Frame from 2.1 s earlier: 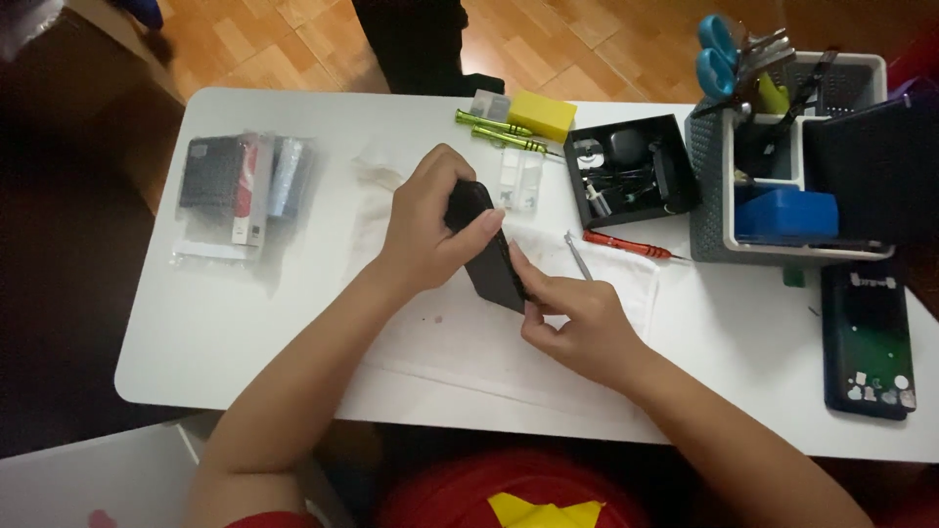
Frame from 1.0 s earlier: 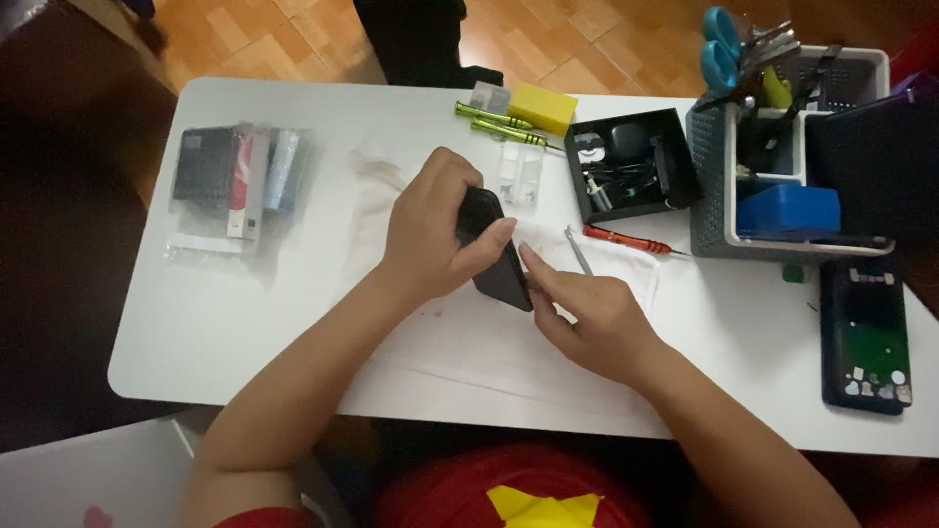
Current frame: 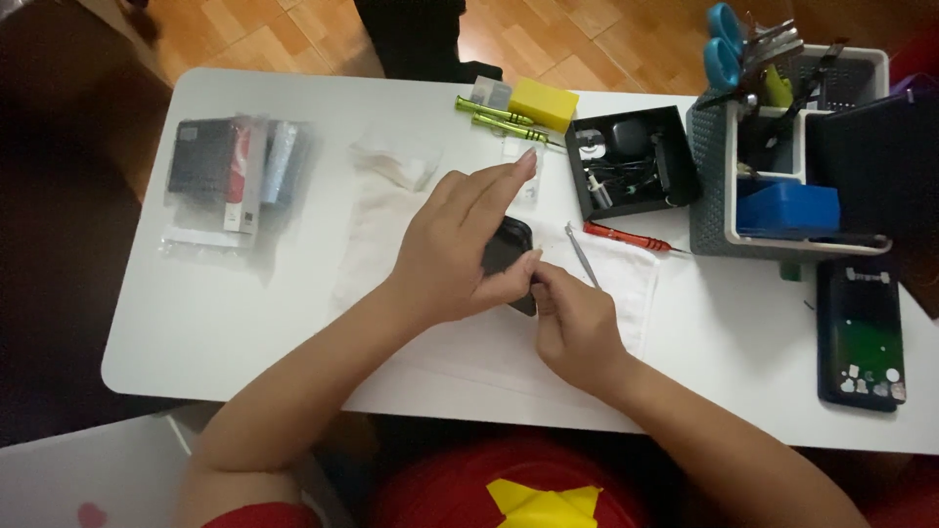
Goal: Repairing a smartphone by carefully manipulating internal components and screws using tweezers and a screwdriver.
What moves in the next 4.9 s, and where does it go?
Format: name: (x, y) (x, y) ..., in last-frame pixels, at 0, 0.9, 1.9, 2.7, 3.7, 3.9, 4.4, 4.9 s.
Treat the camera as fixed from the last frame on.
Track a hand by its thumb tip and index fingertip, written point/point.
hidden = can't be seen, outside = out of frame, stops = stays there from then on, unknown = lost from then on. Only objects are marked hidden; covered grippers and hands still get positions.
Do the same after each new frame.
black smartphone body: (508, 261) (529, 291) (535, 269) (547, 284) (506, 225) (503, 228) (516, 230) (523, 226)
black phone back cover: (515, 252) (541, 280) (550, 255) (554, 277) (513, 220) (511, 225) (523, 225) (530, 219)
left hand: (539, 250)/(534, 155) (558, 308)/(564, 203) (570, 287)/(539, 200) (583, 304)/(561, 224) (519, 216)/(480, 147) (509, 192)/(479, 153) (498, 179)/(482, 161) (524, 195)/(510, 178)
right hand: (545, 285)/(523, 277) (562, 291)/(529, 264) (588, 272)/(569, 242) (577, 241)/(556, 232) (507, 311)/(512, 199) (514, 320)/(512, 206) (531, 282)/(523, 206) (548, 289)/(537, 202)

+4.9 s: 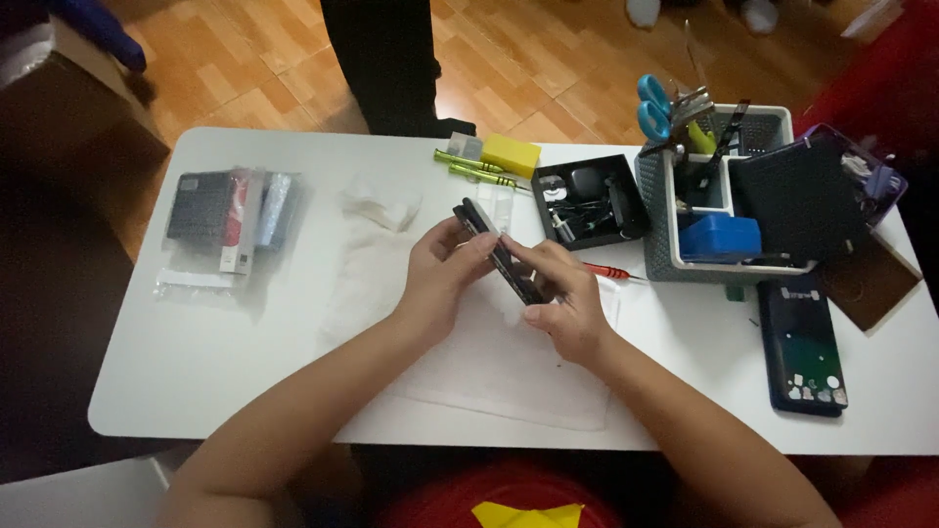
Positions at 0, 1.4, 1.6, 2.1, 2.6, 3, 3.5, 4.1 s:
black smartphone body: (499, 258) (496, 270) (497, 270) (493, 270) (488, 250) (482, 241) (531, 230) (532, 256)
black phone back cover: (505, 252) (500, 265) (501, 266) (499, 265) (492, 245) (487, 235) (521, 199) hidden
left hand: (498, 230)/(486, 218) (502, 246)/(468, 209) (499, 247)/(467, 209) (493, 249)/(460, 212) (493, 245)/(456, 203) (472, 221)/(449, 202) (483, 231)/(463, 245) (493, 262)/(480, 286)
right hand: (524, 314)/(510, 238) (504, 300)/(494, 262) (506, 299)/(497, 301) (502, 297)/(491, 270) (511, 294)/(503, 241) (517, 283)/(513, 223) (616, 225)/(593, 210) (589, 217)/(569, 202)

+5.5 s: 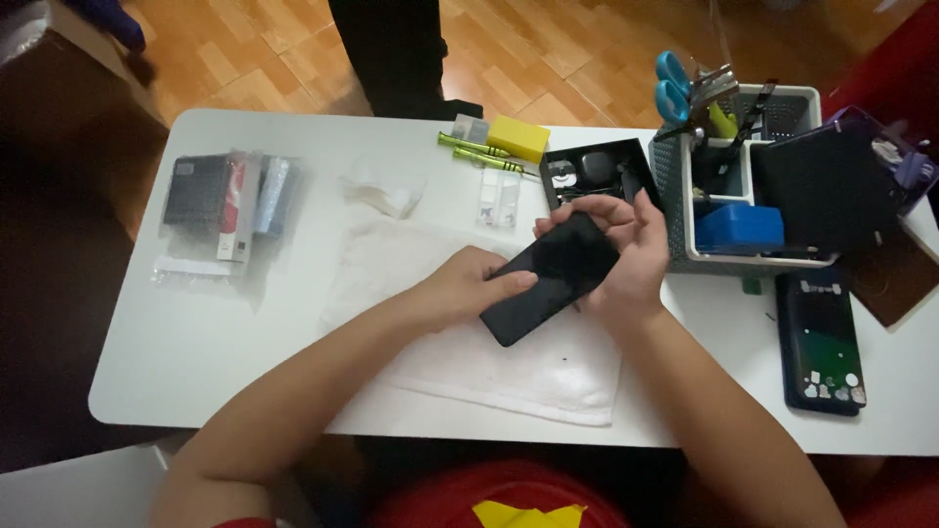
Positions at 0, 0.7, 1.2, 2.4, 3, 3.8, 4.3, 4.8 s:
black smartphone body: (549, 279) (517, 223) (519, 227) (540, 248) (500, 212) (468, 232) (465, 227) (495, 261)
black phone back cover: hidden hidden hidden hidden (559, 255) (539, 211) (509, 205) (440, 210)
left hand: (531, 274)/(511, 300) (500, 223)/(503, 246) (510, 223)/(513, 253) (518, 259)/(514, 283) (486, 209)/(500, 210) (423, 214)/(530, 201) (422, 195)/(510, 206) (468, 214)/(542, 230)
right hand: (641, 190)/(574, 199) (554, 257)/(575, 156) (547, 254)/(574, 157) (599, 205)/(579, 177) (602, 200)/(581, 181) (578, 213)/(574, 185) (510, 238)/(510, 227) (579, 210)/(562, 207)

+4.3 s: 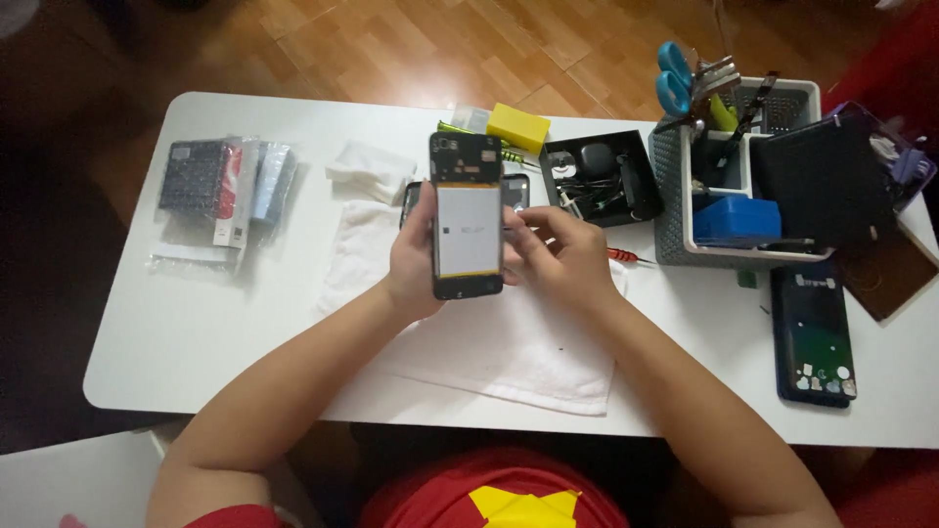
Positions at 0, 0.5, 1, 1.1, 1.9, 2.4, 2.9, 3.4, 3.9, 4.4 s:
black smartphone body: (467, 216) (496, 251) (499, 251) (500, 253) (492, 270) (496, 310) (495, 305) (496, 306) (495, 307) (485, 319)
black phone back cover: (512, 194) (446, 195) stops
red screwdriver: (624, 255) (624, 255) (624, 255) (624, 255) (624, 255) (582, 247) (592, 229) (559, 240) (548, 250) (523, 243)
left hand: (423, 183)/(512, 195) (469, 203)/(543, 221) (473, 211)/(539, 238) (477, 212)/(538, 239) (522, 257)/(515, 243) (528, 344)/(528, 250) (536, 332)/(521, 250) (535, 331)/(518, 253) (535, 328)/(521, 253) (533, 271)/(533, 252)
right hand: (511, 228)/(511, 217) (581, 201)/(564, 197) (543, 231)/(539, 224) (537, 233)/(536, 227) (567, 281)/(575, 272) (606, 259)/(605, 249) (583, 238)/(578, 235) (534, 264)/(537, 260) (529, 278)/(529, 272) (519, 285)/(525, 283)

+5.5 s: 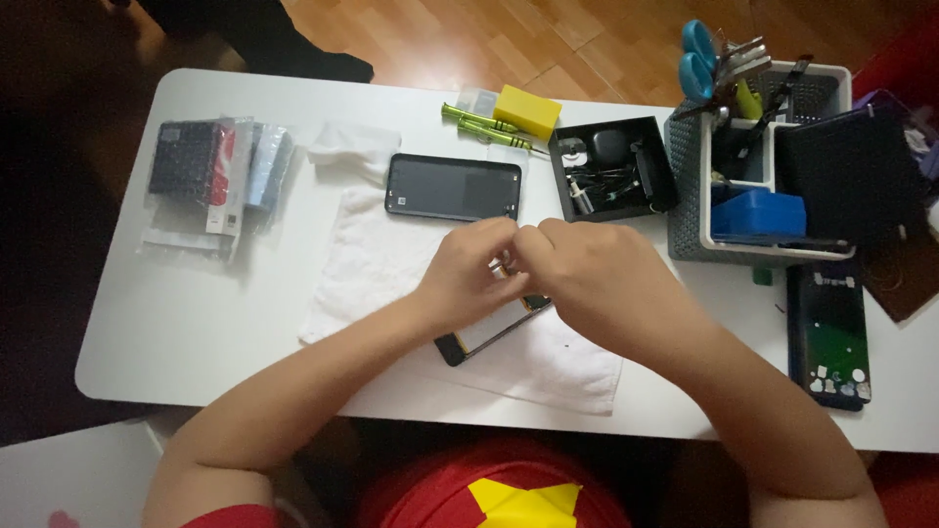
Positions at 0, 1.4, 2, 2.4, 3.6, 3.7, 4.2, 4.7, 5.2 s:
left hand: (535, 267)/(520, 264) (540, 283)/(535, 277) (543, 279)/(548, 278) (543, 286)/(533, 283) (516, 311)/(512, 257) (513, 321)/(512, 257) (517, 319)/(520, 257) (544, 295)/(533, 276) (524, 279)/(535, 285)
right hand: (533, 259)/(544, 266) (554, 271)/(538, 265) (563, 273)/(543, 272) (524, 276)/(533, 260) (544, 254)/(538, 233) (538, 256)/(531, 235) (542, 271)/(508, 242) (512, 285)/(513, 239) (501, 263)/(501, 217)

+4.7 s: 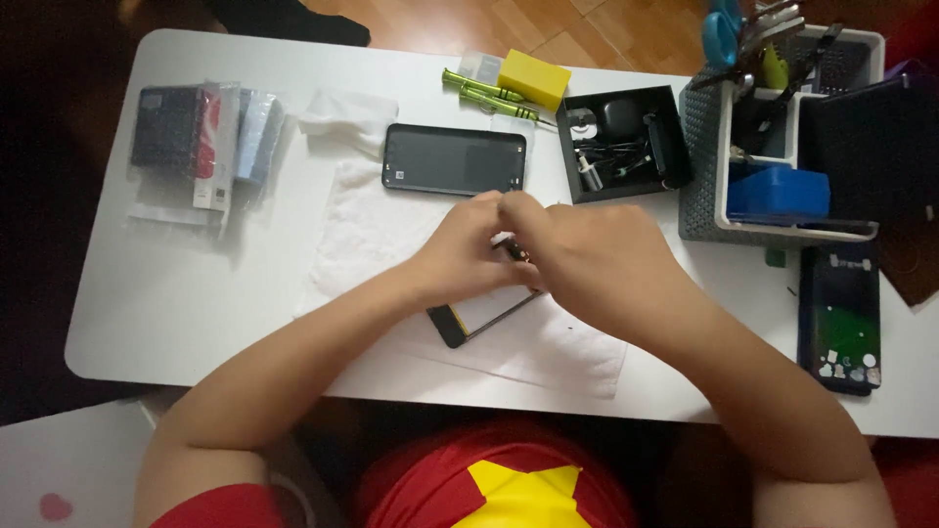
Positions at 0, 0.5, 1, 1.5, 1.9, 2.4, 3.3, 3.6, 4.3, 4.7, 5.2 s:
black smartphone body: (489, 304) (489, 304) (489, 304) (489, 304) (489, 304) (493, 284) (489, 288) (480, 298) stops
left hand: (549, 277)/(537, 257) (528, 260)/(540, 266) (536, 255)/(534, 239) (523, 258)/(527, 259) (520, 253)/(516, 239) (490, 287)/(501, 242) (488, 288)/(503, 241) (510, 236)/(504, 256) (513, 236)/(518, 244) (510, 232)/(517, 235) (523, 227)/(526, 213)
right hand: (516, 267)/(517, 218) (504, 243)/(504, 194) (500, 257)/(506, 204) (501, 254)/(504, 202) (504, 255)/(507, 215) (539, 233)/(552, 236) (524, 234)/(546, 229) (469, 226)/(475, 159) (481, 229)/(471, 153) (484, 221)/(475, 149) (487, 222)/(475, 155)

